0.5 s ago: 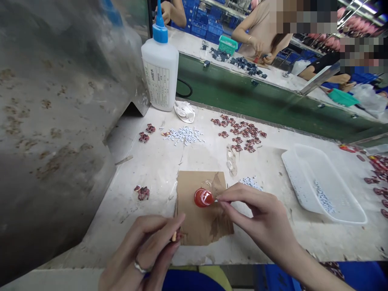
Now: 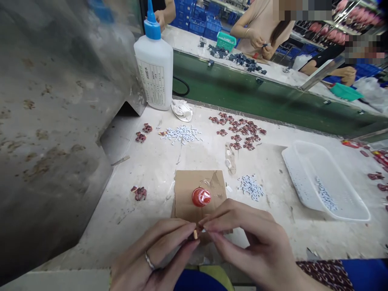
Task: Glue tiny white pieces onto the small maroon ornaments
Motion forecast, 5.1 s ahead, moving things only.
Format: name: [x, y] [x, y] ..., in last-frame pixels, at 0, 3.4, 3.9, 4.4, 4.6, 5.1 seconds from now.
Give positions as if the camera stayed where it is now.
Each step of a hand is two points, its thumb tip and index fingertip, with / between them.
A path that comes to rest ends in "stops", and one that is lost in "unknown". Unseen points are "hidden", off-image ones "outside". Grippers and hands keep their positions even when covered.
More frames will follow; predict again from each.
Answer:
small maroon ornament: hidden hidden hidden [163, 237] [172, 232] [196, 229]
tiny white piece: hidden hidden [232, 174] [209, 197] [209, 198] [201, 226]
right hand: [211, 232]/[205, 238] [233, 167]/[231, 169] [235, 179]/[233, 180] [216, 199]/[210, 202] [217, 200]/[211, 204] [207, 229]/[203, 234]

